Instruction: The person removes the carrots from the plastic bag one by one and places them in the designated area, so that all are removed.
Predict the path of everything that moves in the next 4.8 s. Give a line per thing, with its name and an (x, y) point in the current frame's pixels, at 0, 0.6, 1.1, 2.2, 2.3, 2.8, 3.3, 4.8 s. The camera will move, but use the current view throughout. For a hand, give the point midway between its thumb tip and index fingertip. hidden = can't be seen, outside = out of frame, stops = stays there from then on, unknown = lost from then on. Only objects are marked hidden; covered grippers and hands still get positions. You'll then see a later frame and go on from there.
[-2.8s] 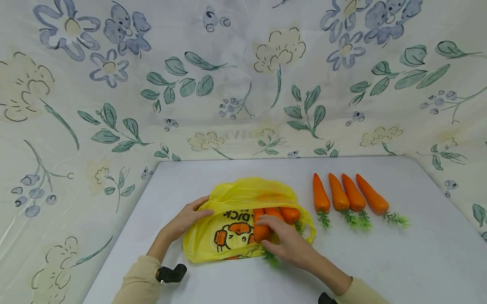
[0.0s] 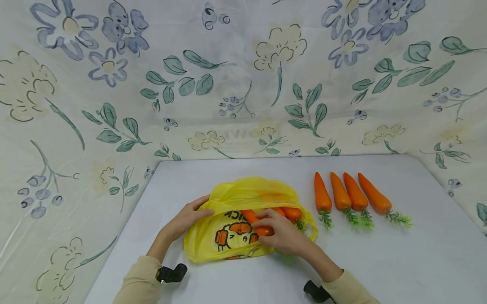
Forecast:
orange carrot with green leaves: (255, 222) (254, 224) (255, 225) (256, 223) (259, 221) (272, 203) (293, 196) (340, 183)
right hand: (243, 231) (244, 233) (248, 232) (249, 231) (251, 229) (266, 215) (285, 207) (330, 190)

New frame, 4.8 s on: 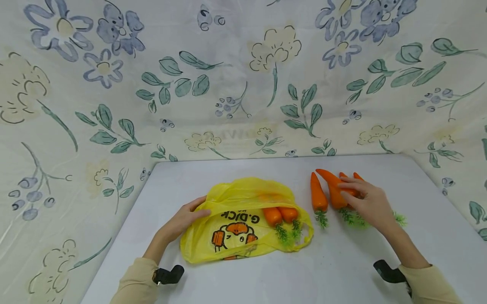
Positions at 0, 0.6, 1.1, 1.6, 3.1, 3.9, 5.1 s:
orange carrot with green leaves: (336, 182) (355, 179) (367, 183) (372, 187) (372, 191) (373, 191) (377, 193)
right hand: (326, 189) (342, 184) (354, 184) (362, 187) (361, 196) (361, 192) (343, 183)

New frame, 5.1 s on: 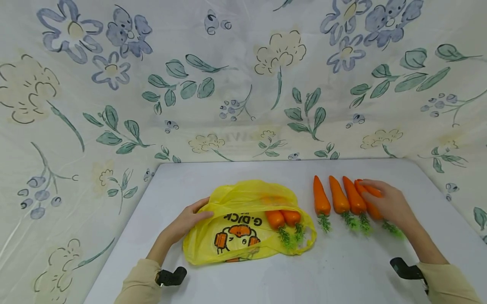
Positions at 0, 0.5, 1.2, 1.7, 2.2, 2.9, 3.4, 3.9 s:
right hand: (346, 187) (332, 190) (307, 197) (288, 207) (272, 217) (260, 224) (259, 224) (251, 225)

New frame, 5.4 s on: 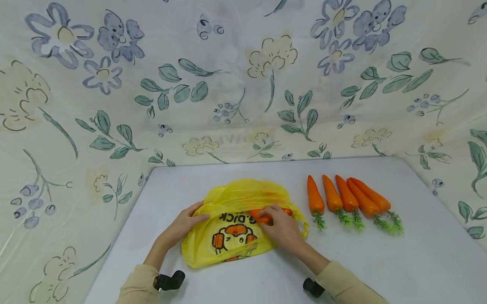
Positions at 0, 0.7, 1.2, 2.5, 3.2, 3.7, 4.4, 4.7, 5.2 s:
orange carrot with green leaves: (262, 216) (259, 220) (256, 220) (266, 205) (285, 196) (296, 187) (328, 175) (338, 177) (353, 178)
right hand: (247, 220) (245, 225) (244, 225) (263, 211) (281, 203) (292, 193) (323, 181) (333, 180) (347, 181)

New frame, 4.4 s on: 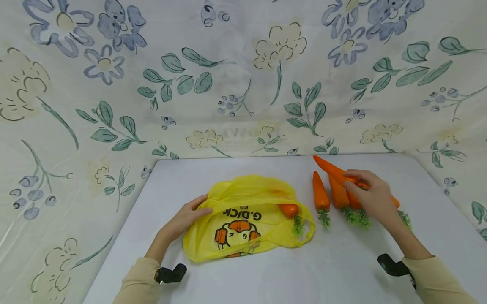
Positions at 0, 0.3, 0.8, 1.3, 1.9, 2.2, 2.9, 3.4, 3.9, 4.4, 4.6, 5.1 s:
orange carrot with green leaves: (336, 172) (347, 174) (362, 175) (377, 175) (392, 183) (396, 192) (394, 199) (396, 196) stops
right hand: (330, 178) (341, 177) (355, 179) (370, 180) (384, 187) (390, 194) (386, 203) (386, 202) (387, 201) (383, 197) (379, 196) (359, 197)

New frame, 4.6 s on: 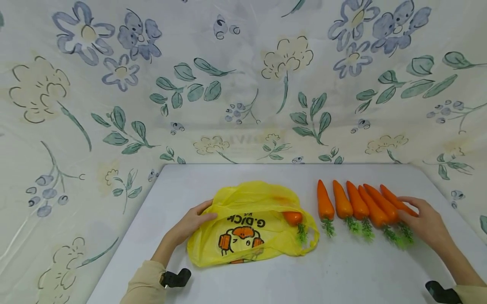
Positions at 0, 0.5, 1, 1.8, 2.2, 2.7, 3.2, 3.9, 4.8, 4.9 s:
right hand: (382, 203) (363, 204) (343, 206) (327, 209) (319, 213) (308, 220) (298, 222) (289, 221) (281, 221) (281, 221)

